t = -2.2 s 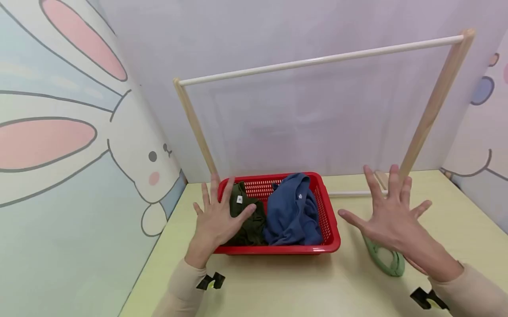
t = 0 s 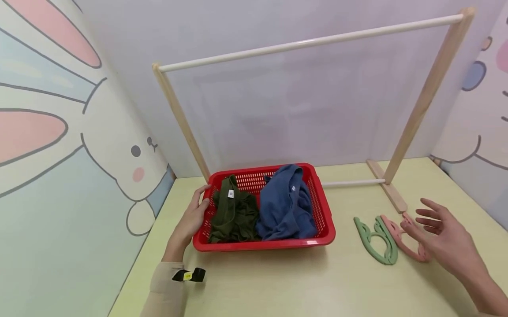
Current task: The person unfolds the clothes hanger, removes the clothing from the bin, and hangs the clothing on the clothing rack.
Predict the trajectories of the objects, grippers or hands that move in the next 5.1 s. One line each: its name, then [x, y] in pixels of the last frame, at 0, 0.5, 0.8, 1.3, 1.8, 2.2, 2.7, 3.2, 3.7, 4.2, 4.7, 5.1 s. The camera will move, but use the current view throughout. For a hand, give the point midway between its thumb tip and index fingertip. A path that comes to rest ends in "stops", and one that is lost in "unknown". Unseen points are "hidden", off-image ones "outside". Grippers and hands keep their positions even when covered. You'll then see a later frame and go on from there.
pink folding clothes hanger: [405, 240] [405, 240] [407, 235] [407, 234] [409, 233] [413, 221] [394, 173] [358, 138] [346, 141] [345, 145] [344, 145] [338, 146]
left hand: [207, 193] [206, 193] [206, 193] [206, 194] [206, 193] [206, 193] [206, 193] [206, 194] [206, 194] [206, 195] [207, 177] [234, 160]
right hand: [418, 214] [411, 226] [411, 229] [411, 230] [414, 232] [414, 222] [392, 172] [356, 136] [343, 140] [341, 143] [339, 143] [334, 144]

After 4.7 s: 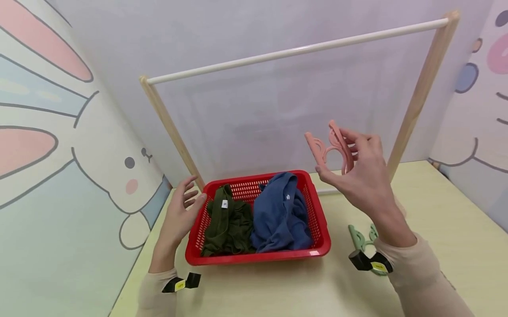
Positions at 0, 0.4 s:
left hand: [199, 187] [225, 169]

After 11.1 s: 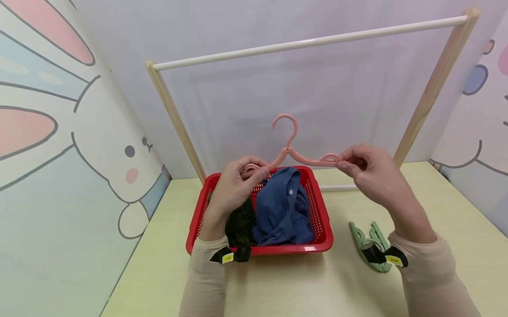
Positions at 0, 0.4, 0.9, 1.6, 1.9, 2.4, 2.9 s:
right hand: [340, 166] [337, 158] [332, 163] [327, 170] [329, 163] [337, 157] [344, 153]

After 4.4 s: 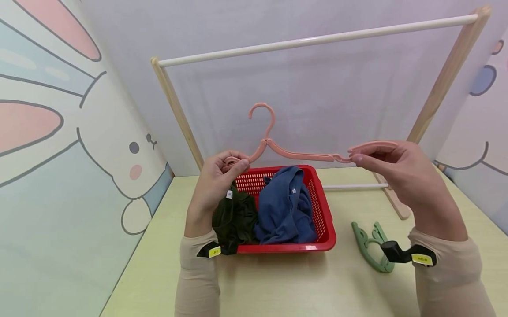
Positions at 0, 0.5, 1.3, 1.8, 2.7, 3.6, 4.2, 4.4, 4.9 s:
pink folding clothes hanger: [267, 141] [266, 140] [264, 137] [265, 136] [271, 142] [282, 151] stops
left hand: [248, 163] [246, 161] [247, 159] [248, 158] [252, 164] [261, 169] [261, 169] [261, 168] [252, 164]
right hand: [356, 158] [356, 161] [353, 164] [352, 165] [356, 156] [343, 169] [341, 179] stops

